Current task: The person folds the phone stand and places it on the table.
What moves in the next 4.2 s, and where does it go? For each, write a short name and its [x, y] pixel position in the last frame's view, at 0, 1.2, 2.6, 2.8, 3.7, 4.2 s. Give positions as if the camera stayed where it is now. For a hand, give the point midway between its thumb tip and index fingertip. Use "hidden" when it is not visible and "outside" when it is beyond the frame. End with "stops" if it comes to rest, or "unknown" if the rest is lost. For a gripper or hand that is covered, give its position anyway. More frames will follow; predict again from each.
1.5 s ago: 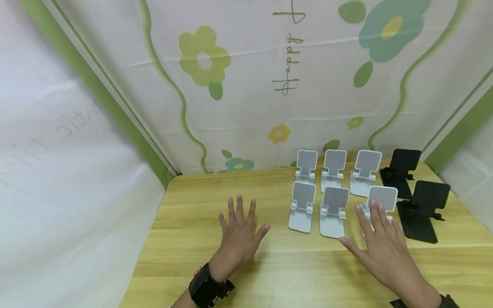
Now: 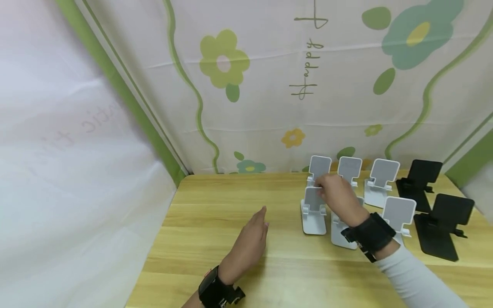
white folding phone stand: [313, 210] [292, 216] [291, 216] [291, 216] [278, 204] [277, 207]
left hand: [268, 216] [289, 224] [286, 224] [286, 223] [274, 209] [272, 209]
right hand: [319, 190] [297, 195] [290, 193] [289, 193] [277, 218] [281, 210]

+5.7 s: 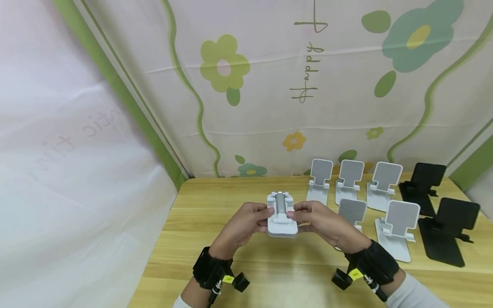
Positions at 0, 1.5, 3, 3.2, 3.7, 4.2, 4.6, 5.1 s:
white folding phone stand: [281, 214] [284, 208] [191, 192] [194, 187] [188, 195] stops
white folding phone stand: [351, 217] [351, 217] [345, 224] [344, 223] [340, 223] [300, 205] [299, 210] [303, 200]
left hand: [277, 212] [284, 224] [190, 201] [198, 195] [238, 183] [289, 213] [294, 221] [295, 221]
right hand: [288, 214] [288, 217] [348, 201] [347, 202] [347, 204] [322, 191] [314, 190] [305, 191]

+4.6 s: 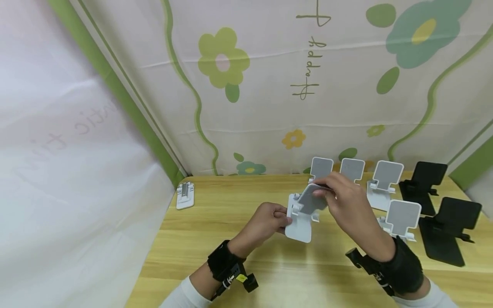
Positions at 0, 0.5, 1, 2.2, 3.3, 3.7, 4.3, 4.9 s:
white folding phone stand: [304, 213] [305, 204] [303, 207] [286, 203] [286, 198] stops
left hand: [294, 221] [295, 221] [294, 222] [284, 209] [278, 203] [276, 199] [280, 204] [294, 213]
right hand: [315, 190] [306, 191] [303, 193] [289, 203] [294, 196] [294, 199] [296, 203] [294, 208]

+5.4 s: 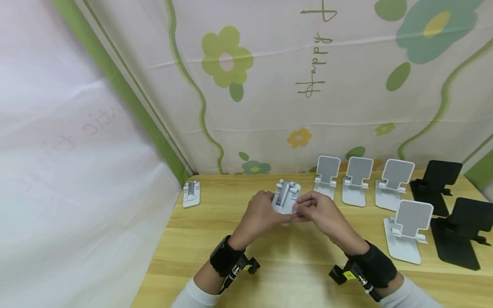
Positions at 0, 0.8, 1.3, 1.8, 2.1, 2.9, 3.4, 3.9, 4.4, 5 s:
white folding phone stand: [286, 198] [216, 178] [211, 181] [212, 181] [209, 185] stops
white folding phone stand: [407, 231] [407, 231] [403, 230] [402, 231] [389, 224] [322, 211] [316, 200] [318, 202] [318, 204] [309, 206]
left hand: [286, 214] [220, 188] [212, 190] [212, 185] [232, 180] [313, 217] [311, 213] [311, 214] [311, 215] [305, 212]
right hand: [300, 206] [393, 199] [408, 211] [410, 207] [400, 201] [337, 188] [327, 182] [322, 187] stops

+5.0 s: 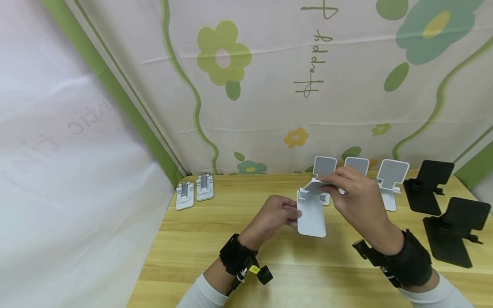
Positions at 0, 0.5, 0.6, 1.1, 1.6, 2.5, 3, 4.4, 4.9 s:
white folding phone stand: [311, 208] [307, 206] [303, 199] [302, 198] [308, 203] [308, 204] [305, 206] [229, 181] [227, 182]
left hand: [304, 213] [300, 208] [297, 204] [293, 202] [296, 204] [300, 204] [298, 204] [233, 190] [227, 189]
right hand: [322, 187] [312, 198] [307, 205] [303, 213] [315, 199] [317, 201] [315, 208] [450, 192] [462, 198]

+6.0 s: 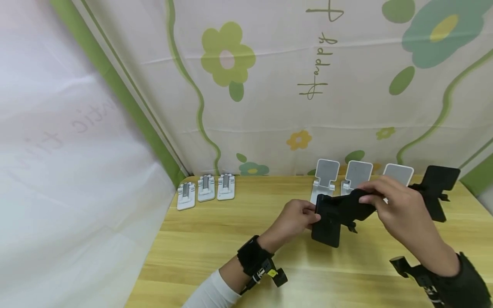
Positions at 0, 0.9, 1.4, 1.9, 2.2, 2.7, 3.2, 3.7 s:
black folding phone stand: [339, 216] [333, 206] [332, 212] [328, 208] [330, 209] [324, 213] [317, 199] [308, 202]
left hand: [323, 218] [320, 217] [319, 218] [316, 215] [316, 215] [310, 210] [302, 195] [298, 198]
right hand: [363, 198] [337, 188] [335, 190] [338, 182] [338, 184] [338, 190] [320, 215] [320, 205]

